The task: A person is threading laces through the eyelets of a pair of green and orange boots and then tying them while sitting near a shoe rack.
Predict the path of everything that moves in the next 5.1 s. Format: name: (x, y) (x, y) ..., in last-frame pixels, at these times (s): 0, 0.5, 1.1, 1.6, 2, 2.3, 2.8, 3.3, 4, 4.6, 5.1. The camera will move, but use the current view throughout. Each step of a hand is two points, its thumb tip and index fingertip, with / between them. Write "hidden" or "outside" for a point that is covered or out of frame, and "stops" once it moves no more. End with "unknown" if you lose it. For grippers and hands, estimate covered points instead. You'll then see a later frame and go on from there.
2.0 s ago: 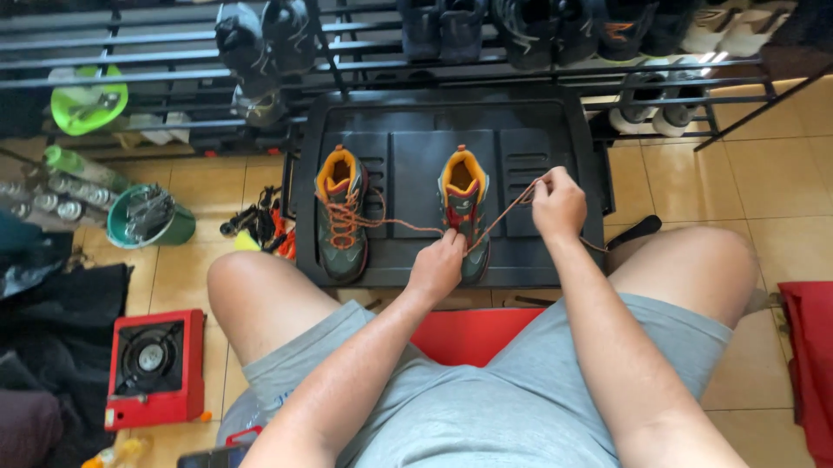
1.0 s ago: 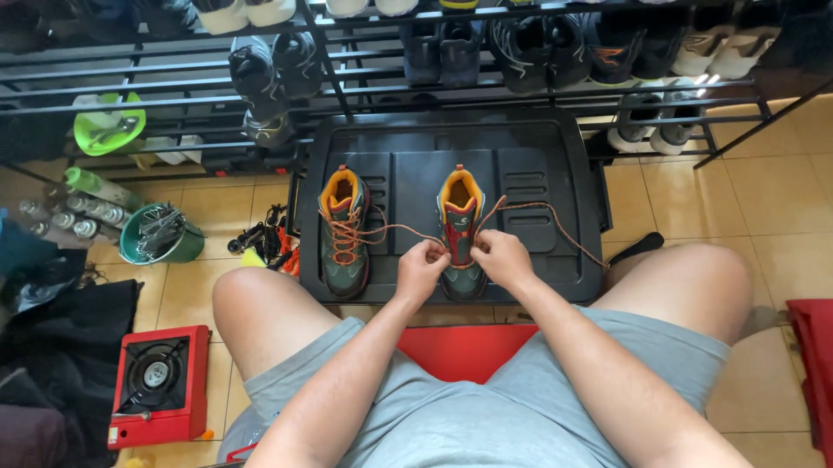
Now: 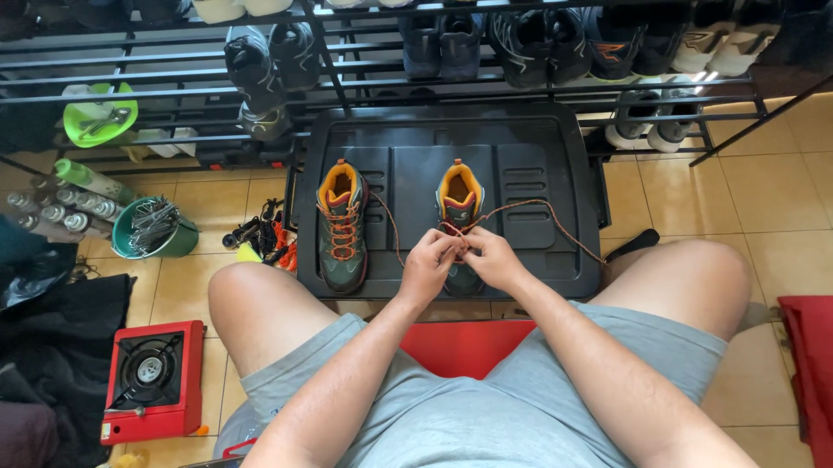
orange patterned shoelace: (462, 234) (463, 238) (462, 244) (462, 251) (482, 253) (467, 244) (462, 248) (465, 253) stops
left hand: (457, 249)/(462, 246) (457, 247)/(458, 234) (347, 213)/(356, 210) (366, 219)/(367, 196) (482, 260)/(477, 259) (449, 239)/(450, 247) (428, 230)/(438, 235) (463, 250)/(463, 245) (462, 257)/(460, 247) (459, 265)/(454, 255) (460, 266)/(455, 254)
right hand: (459, 253)/(458, 252) (462, 251)/(458, 255) (595, 178)/(588, 191) (548, 208)/(544, 211) (501, 241)/(500, 254) (528, 230)/(539, 248) (525, 251)/(532, 247) (479, 254)/(479, 255) (480, 252)/(477, 249) stops

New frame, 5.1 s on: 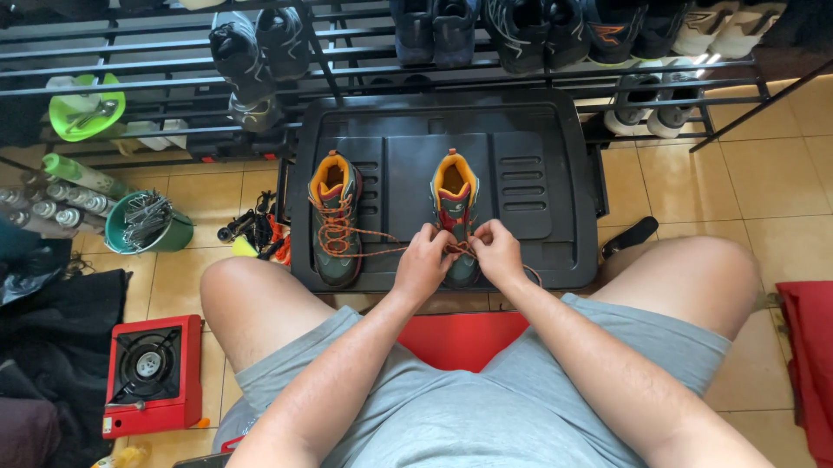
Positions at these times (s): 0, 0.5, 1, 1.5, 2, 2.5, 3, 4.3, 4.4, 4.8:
left hand: (456, 257)/(451, 245) (456, 257)/(451, 245) (456, 259)/(452, 244) (455, 260)/(452, 244) (456, 261)/(452, 245) (456, 260)/(453, 245) (456, 261)/(452, 245) (438, 245)/(433, 247) (433, 246)/(428, 249) (440, 246)/(443, 258)
right hand: (472, 239)/(474, 236) (471, 242)/(476, 231) (468, 228)/(471, 231) (554, 164)/(551, 170) (485, 203)/(481, 212) (486, 213)/(500, 207) (505, 189)/(503, 196) (468, 252)/(470, 237) (468, 252)/(472, 236) (451, 259)/(450, 247)

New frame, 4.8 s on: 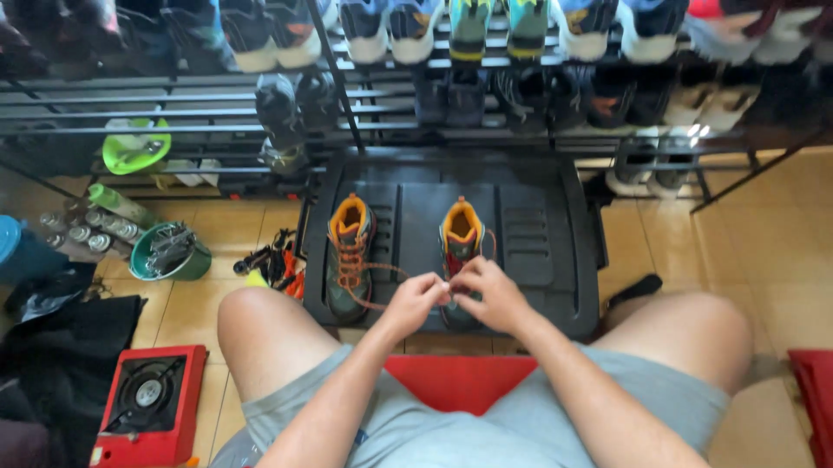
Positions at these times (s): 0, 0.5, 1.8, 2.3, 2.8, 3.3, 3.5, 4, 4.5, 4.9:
orange patterned shoelace: (450, 289) (456, 283) (465, 280) (457, 286) stops
left hand: (446, 286)/(449, 298) (436, 270)/(432, 287) (442, 273)/(443, 285) (447, 285)/(445, 285) (445, 276)/(443, 273) (441, 289)/(442, 288) stops
right hand: (456, 299)/(455, 287) (472, 293)/(474, 295) (493, 286)/(494, 290) (459, 296)/(467, 306) (464, 301)/(475, 310) (476, 278)/(486, 281) (468, 277)/(484, 284) (470, 266)/(483, 277) stops

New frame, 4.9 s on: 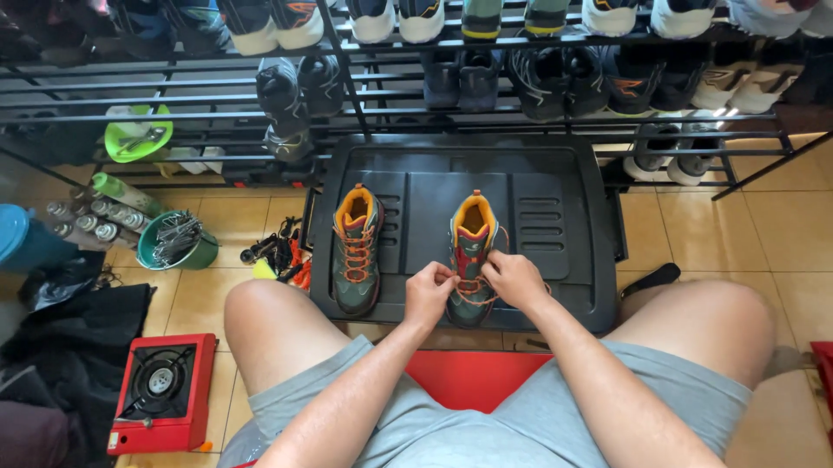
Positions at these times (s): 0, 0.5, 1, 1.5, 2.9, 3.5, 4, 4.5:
left hand: (455, 279)/(452, 277) (457, 272)/(451, 270) (448, 263)/(447, 263) (403, 237)/(408, 242) (417, 259)/(402, 234) (456, 275)/(452, 279) (398, 243)/(403, 249) (431, 257)/(428, 239)

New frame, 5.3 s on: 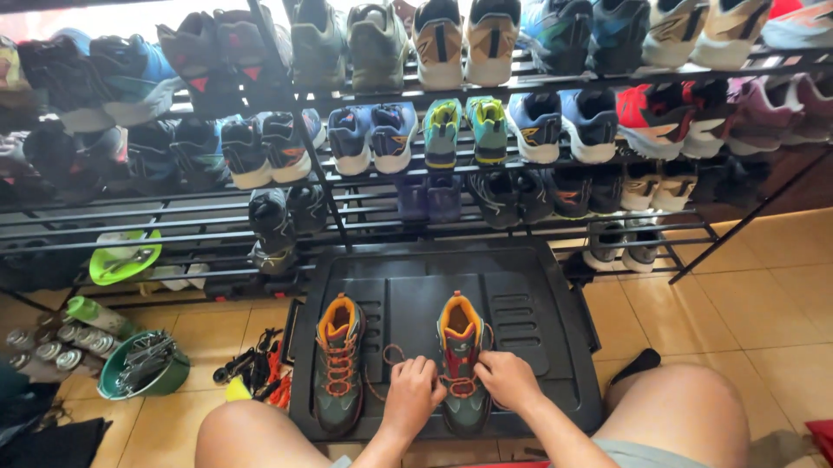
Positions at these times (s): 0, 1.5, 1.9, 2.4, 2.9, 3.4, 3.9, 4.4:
left hand: (437, 382)/(432, 382) (452, 389)/(448, 378) (452, 385)/(447, 382) (442, 379)/(434, 370) (435, 371)/(436, 375) (440, 370)/(439, 372) (449, 368)/(443, 369) (459, 379)/(450, 375)
right hand: (478, 363)/(484, 373) (468, 382)/(466, 380) (487, 400)/(483, 389) (472, 372)/(478, 369) (476, 368)/(475, 369) (478, 358)/(475, 358) (456, 374)/(448, 380) (460, 382)/(459, 393)

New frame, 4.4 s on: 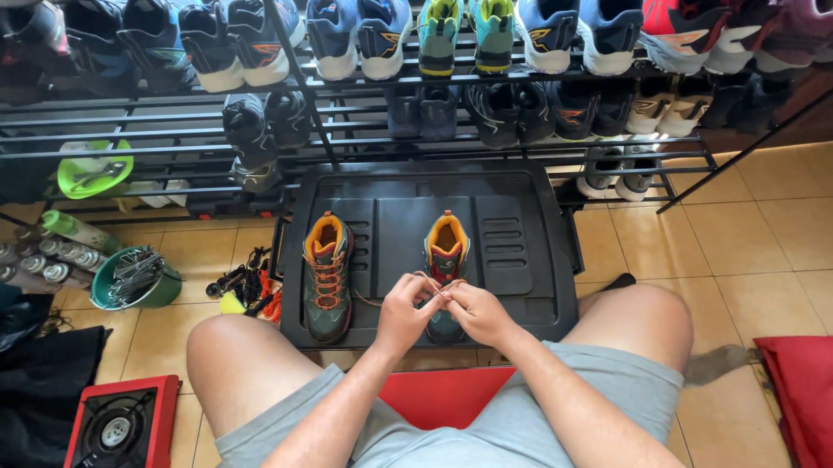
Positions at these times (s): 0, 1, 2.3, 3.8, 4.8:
left hand: (445, 295)/(437, 292) (305, 257)/(298, 261) (412, 280)/(417, 285) (443, 298)/(446, 294) (448, 320)/(424, 304)
right hand: (446, 298)/(445, 309) (568, 232)/(564, 238) (495, 293)/(496, 289) (448, 303)/(446, 299) (462, 290)/(462, 286)

